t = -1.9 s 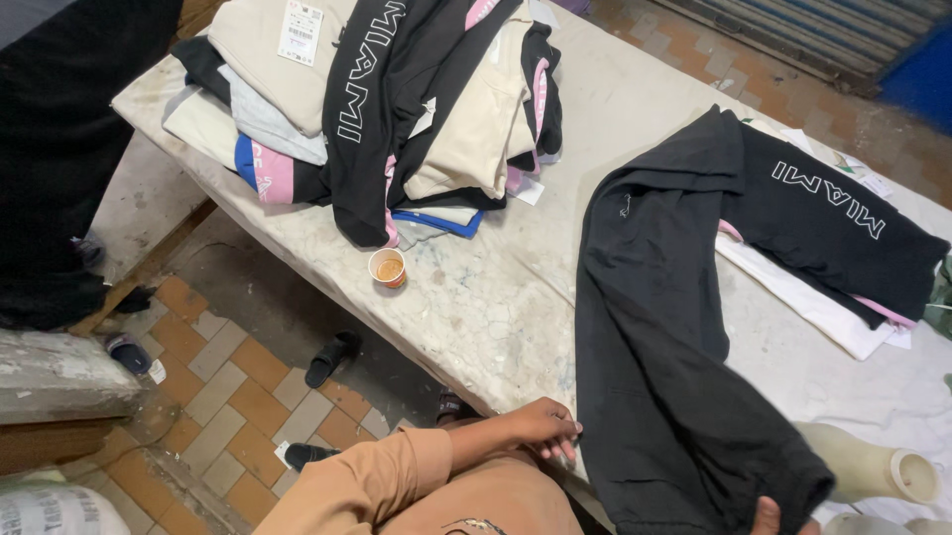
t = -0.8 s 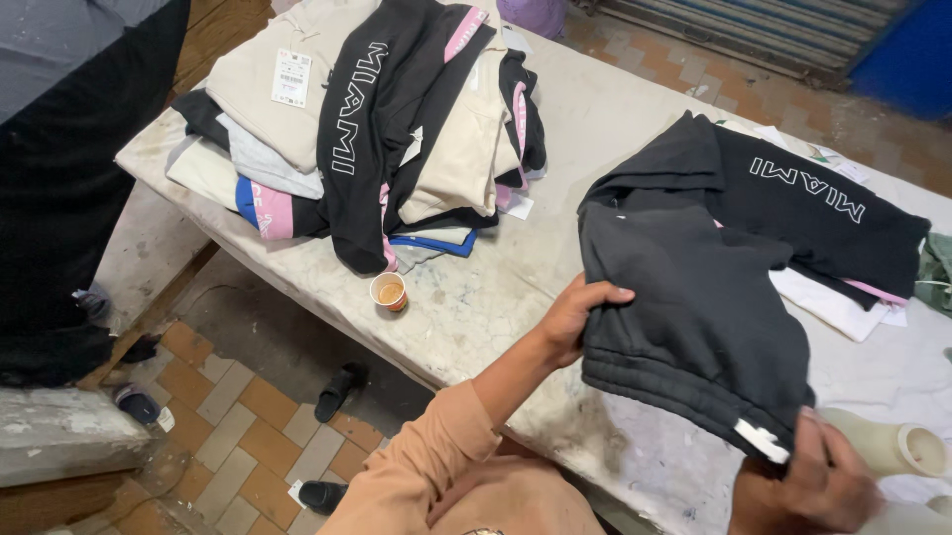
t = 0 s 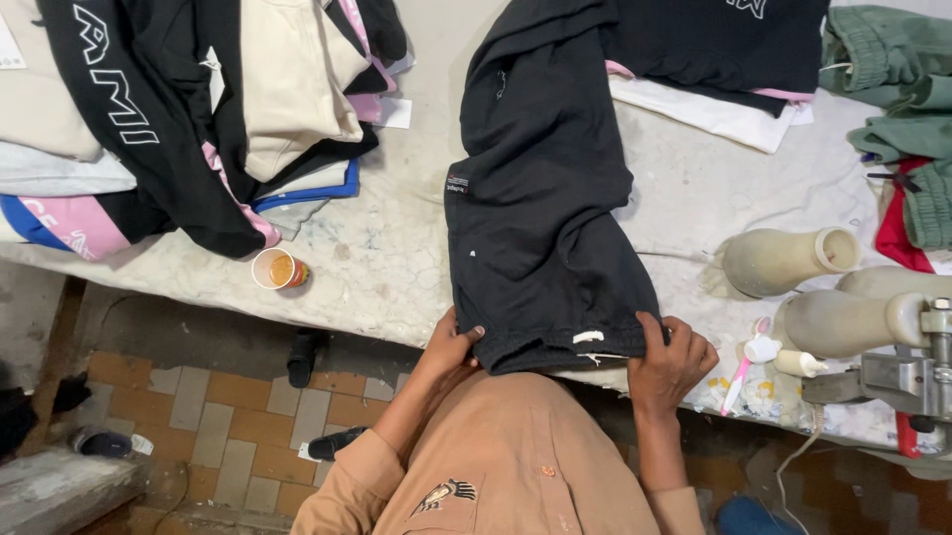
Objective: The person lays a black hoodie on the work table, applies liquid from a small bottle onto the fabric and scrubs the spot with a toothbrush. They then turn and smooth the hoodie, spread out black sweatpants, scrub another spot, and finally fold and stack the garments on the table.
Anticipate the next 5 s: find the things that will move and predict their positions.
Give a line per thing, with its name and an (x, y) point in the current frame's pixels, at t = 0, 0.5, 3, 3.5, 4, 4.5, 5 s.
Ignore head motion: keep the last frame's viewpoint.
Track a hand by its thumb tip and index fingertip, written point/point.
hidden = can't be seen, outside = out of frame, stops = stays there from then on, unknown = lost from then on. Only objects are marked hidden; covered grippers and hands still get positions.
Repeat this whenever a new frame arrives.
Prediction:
black sweatpants: (543, 201) (544, 200) outside (562, 158) (551, 181) (554, 187) (555, 192)
left hand: (483, 327)/(479, 304) (505, 334)/(485, 287) outside (485, 323)/(475, 286) (477, 328)/(469, 315) (497, 365)/(508, 321) (486, 356)/(504, 335)
right hand: (638, 336)/(639, 314) (629, 329)/(641, 311) outside (656, 325)/(673, 298) (652, 340)/(651, 328) (584, 332)/(586, 310) (579, 338)/(562, 325)

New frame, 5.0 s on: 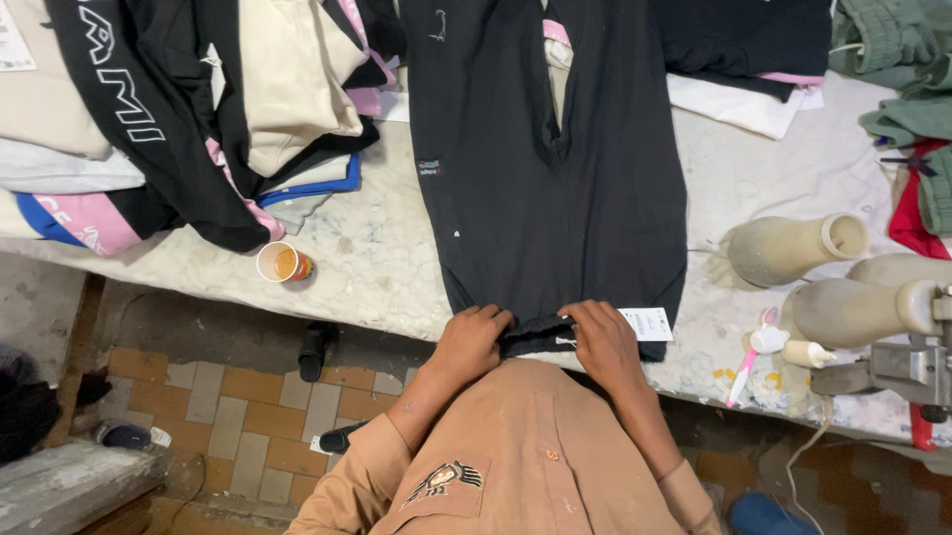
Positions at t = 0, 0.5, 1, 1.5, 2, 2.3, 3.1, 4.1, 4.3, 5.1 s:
tiny white sticker: (457, 233) (457, 233) (457, 233) (457, 233) (457, 233) (456, 237) (521, 285) (717, 361) hidden hidden
left hand: (488, 345)/(505, 324) (516, 332)/(506, 307) (473, 241)/(449, 211) (535, 344)/(530, 307) (454, 257)/(431, 251) (459, 255)/(454, 247) (453, 231)/(451, 244) (443, 254)/(423, 230) stops
right hand: (580, 326)/(564, 312) (565, 334)/(553, 311) (564, 340)/(553, 313) (572, 321)/(556, 303) (506, 266)/(502, 259) (464, 242)/(460, 230) (532, 294)/(529, 290) (702, 348)/(711, 357) (720, 365)/(724, 374) (715, 360)/(711, 348)

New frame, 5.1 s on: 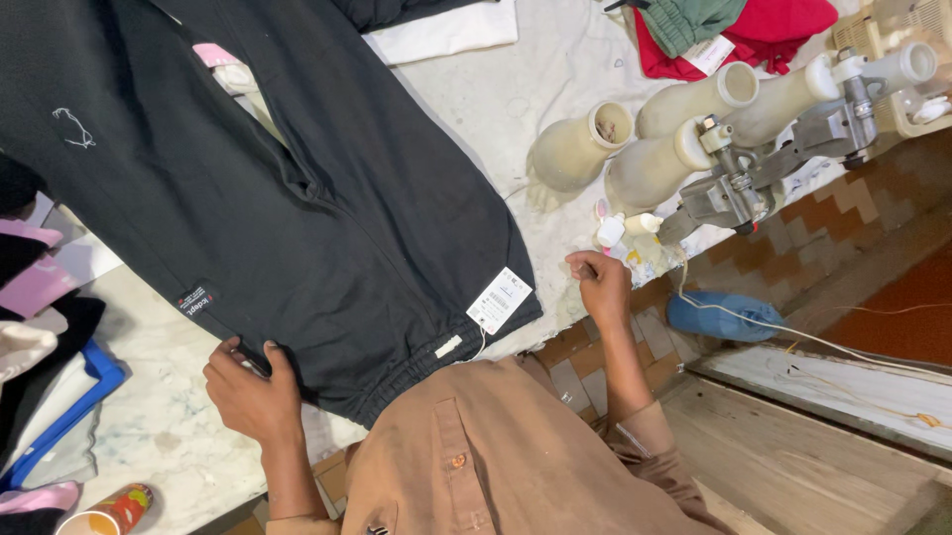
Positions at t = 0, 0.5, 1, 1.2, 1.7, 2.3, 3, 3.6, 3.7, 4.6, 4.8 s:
small white squeeze bottle: (610, 230) (610, 230) (610, 230) (610, 230) (625, 220) (301, 269) (272, 288) (283, 283) (294, 280) (580, 231) (580, 231)
pink and white toothbrush: (602, 217) (602, 217) (602, 217) (602, 217) (602, 217) (602, 217) (602, 217) (602, 217) (602, 217) (605, 236) (603, 243)
left hand: (271, 346)/(236, 344) (272, 346)/(237, 346) (270, 345)/(238, 345) (271, 345)/(237, 344) (262, 338)/(262, 350) (287, 321)/(211, 289) (294, 323)/(216, 290) (293, 321)/(216, 289) (294, 322)/(217, 290) (282, 330)/(219, 306) (282, 332)/(220, 308)
right hand: (579, 263)/(569, 255) (590, 258)/(589, 267) (595, 253)/(594, 251) (608, 237)/(610, 243) (608, 222)/(627, 210) (297, 279)/(287, 266) (267, 304)/(257, 286) (279, 299)/(270, 282) (285, 288)/(281, 270) (596, 253)/(617, 235) (603, 259)/(617, 246)

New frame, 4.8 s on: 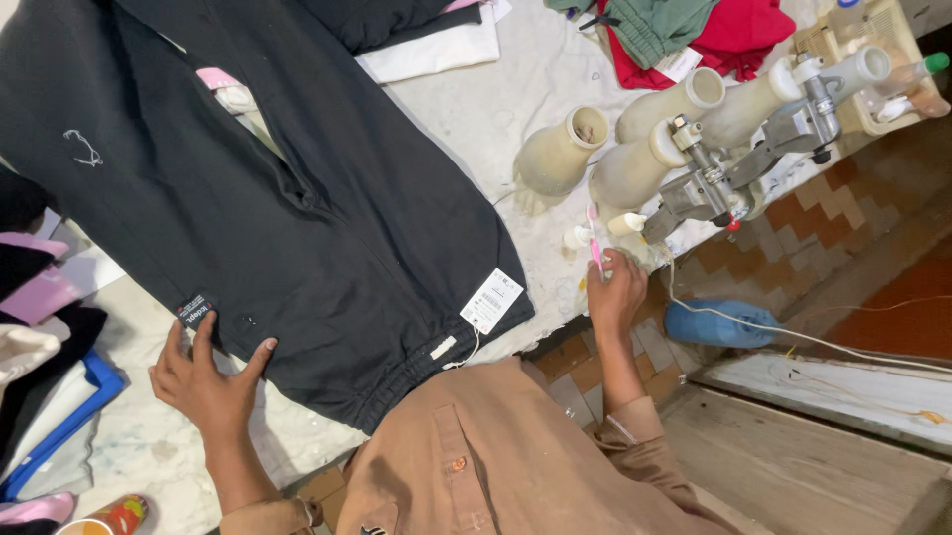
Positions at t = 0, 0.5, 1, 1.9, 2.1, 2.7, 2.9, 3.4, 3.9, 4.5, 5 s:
black sweatpants: (297, 215) (297, 215) (297, 215) (297, 215) (297, 215) (297, 215) (297, 215) (309, 226) (324, 224) stops
pink and white toothbrush: (595, 245) (349, 290) (285, 286) (273, 299) (270, 316) (290, 244) (363, 192) (520, 232) (528, 244) (533, 261) (523, 264)
left hand: (278, 344)/(215, 321) (278, 336)/(205, 309) (283, 340)/(209, 308) (284, 344)/(207, 311) (283, 342)/(207, 308) (279, 334)/(201, 301) (275, 341)/(213, 319) (351, 421)/(295, 422) (357, 421)/(356, 419) (350, 428)/(351, 432) (355, 421)/(351, 425)
right hand: (597, 262)/(609, 248) (381, 296)/(373, 287) (310, 290)/(298, 283) (302, 282)/(293, 278) (298, 294)/(292, 289) (310, 257)/(310, 250) (387, 208)/(383, 200) (507, 263)/(512, 250) (512, 270)/(522, 276) (525, 282)/(532, 292) (520, 275)/(527, 299)

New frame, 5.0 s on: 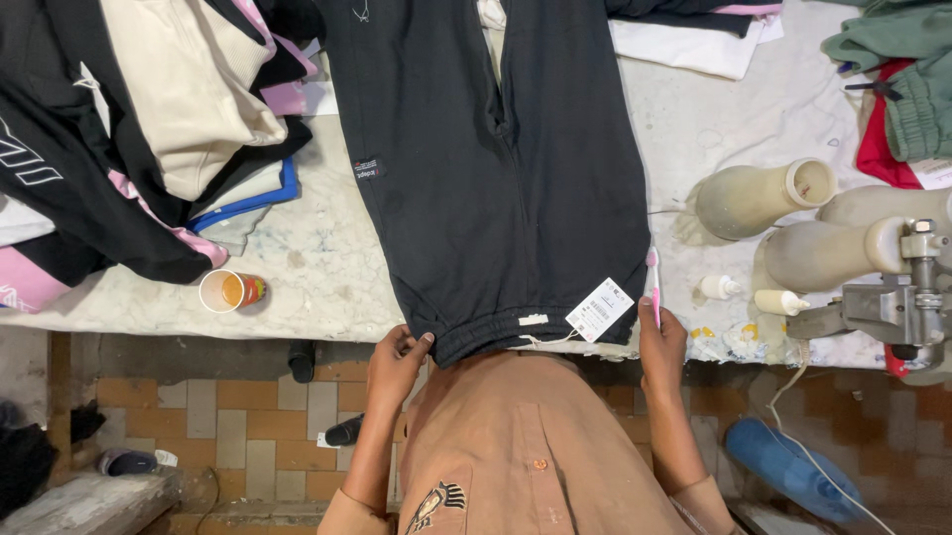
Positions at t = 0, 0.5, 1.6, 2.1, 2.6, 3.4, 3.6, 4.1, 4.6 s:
black sweatpants: (503, 156) (498, 152) (506, 227) (510, 199) (500, 142) (499, 181) (519, 143) (528, 151) (524, 169)
pink and white toothbrush: (654, 290) (652, 287) (443, 254) (668, 177) (685, 205) stops
left hand: (433, 334)/(426, 335) (434, 339)/(427, 341) (415, 350)/(408, 362) (403, 180)/(359, 166) outside outside outside outside outside
right hand: (645, 299)/(637, 324) (633, 301)/(632, 313) (466, 269)/(458, 251) (626, 217)/(641, 192) (608, 174)/(621, 157) (557, 148)/(576, 120) (579, 136)/(603, 106) (602, 122)/(624, 106) (634, 143)/(665, 131)

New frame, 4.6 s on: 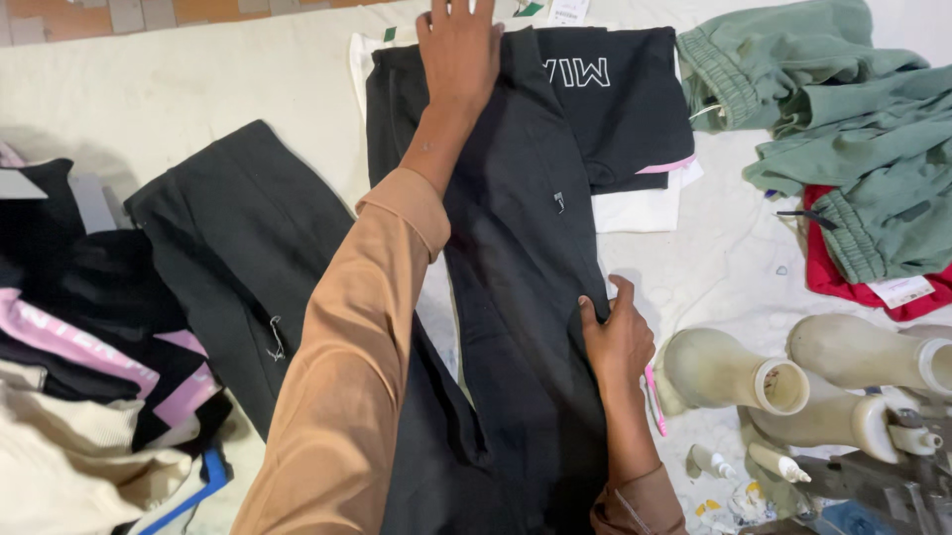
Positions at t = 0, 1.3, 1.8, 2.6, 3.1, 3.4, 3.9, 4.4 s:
black sweatpants: (476, 372) (506, 434) (479, 417) (535, 318) (553, 357) (614, 524) (810, 521) (508, 301)
left hand: (503, 14)/outside (427, 478)/(437, 454) (172, 175)/(176, 171) (509, 185)/(475, 139) (488, 334)/(466, 307) (483, 441)/(476, 401) outside (491, 475)/(484, 445)
right hand: (583, 301)/(611, 281) outside/(476, 517) outside outside outside outside outside (609, 407)/(635, 380)

